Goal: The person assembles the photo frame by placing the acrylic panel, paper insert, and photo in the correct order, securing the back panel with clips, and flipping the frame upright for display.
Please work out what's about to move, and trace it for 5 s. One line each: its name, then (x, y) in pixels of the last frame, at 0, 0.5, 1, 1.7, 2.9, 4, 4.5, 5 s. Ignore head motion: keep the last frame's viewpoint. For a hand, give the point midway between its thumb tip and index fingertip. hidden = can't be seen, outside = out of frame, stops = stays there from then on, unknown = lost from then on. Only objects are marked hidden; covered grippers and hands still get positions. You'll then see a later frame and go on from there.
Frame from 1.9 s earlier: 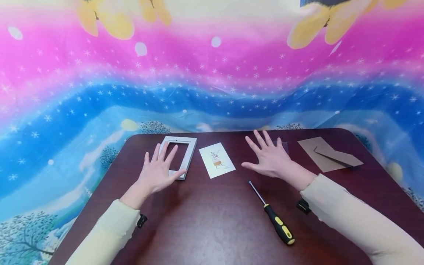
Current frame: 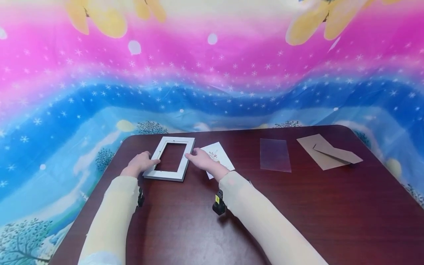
white picture frame: (170, 158) (170, 158) (169, 157) (172, 150) (206, 152) (226, 196) (229, 205) (229, 207)
left hand: (155, 158) (156, 162) (155, 162) (159, 159) (188, 157) (207, 188) (208, 196) (210, 197)
right hand: (191, 152) (187, 158) (186, 157) (189, 148) (228, 144) (246, 177) (247, 184) (247, 188)

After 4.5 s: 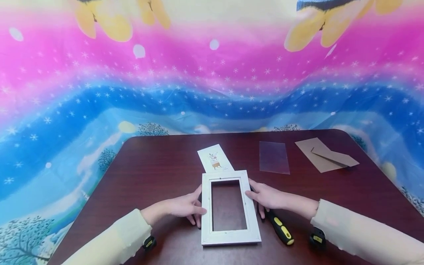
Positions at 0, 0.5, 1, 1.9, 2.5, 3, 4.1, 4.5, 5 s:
left hand: (208, 196) (210, 198) (209, 197) (209, 198) (210, 201) (209, 198) (199, 151) (202, 153) (202, 155)

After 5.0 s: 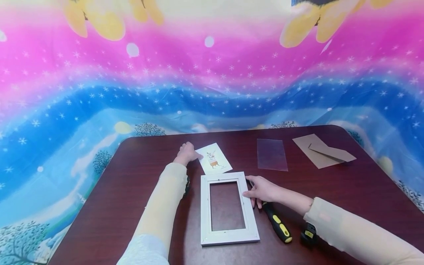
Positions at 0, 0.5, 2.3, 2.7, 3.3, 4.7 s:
deer photo card: (213, 160) (213, 159) (209, 154) (202, 163) (203, 180) (219, 209)
left hand: (200, 154) (200, 157) (199, 147) (195, 151) (199, 167) (227, 188)

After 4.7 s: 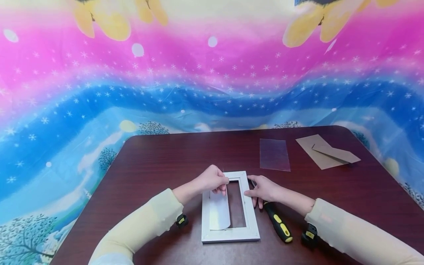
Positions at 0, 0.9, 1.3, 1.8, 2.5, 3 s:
deer photo card: (219, 207) (223, 206) (225, 206) (225, 206) (221, 199) (193, 151)
left hand: (228, 187) (236, 192) (240, 193) (241, 193) (228, 180) (185, 145)

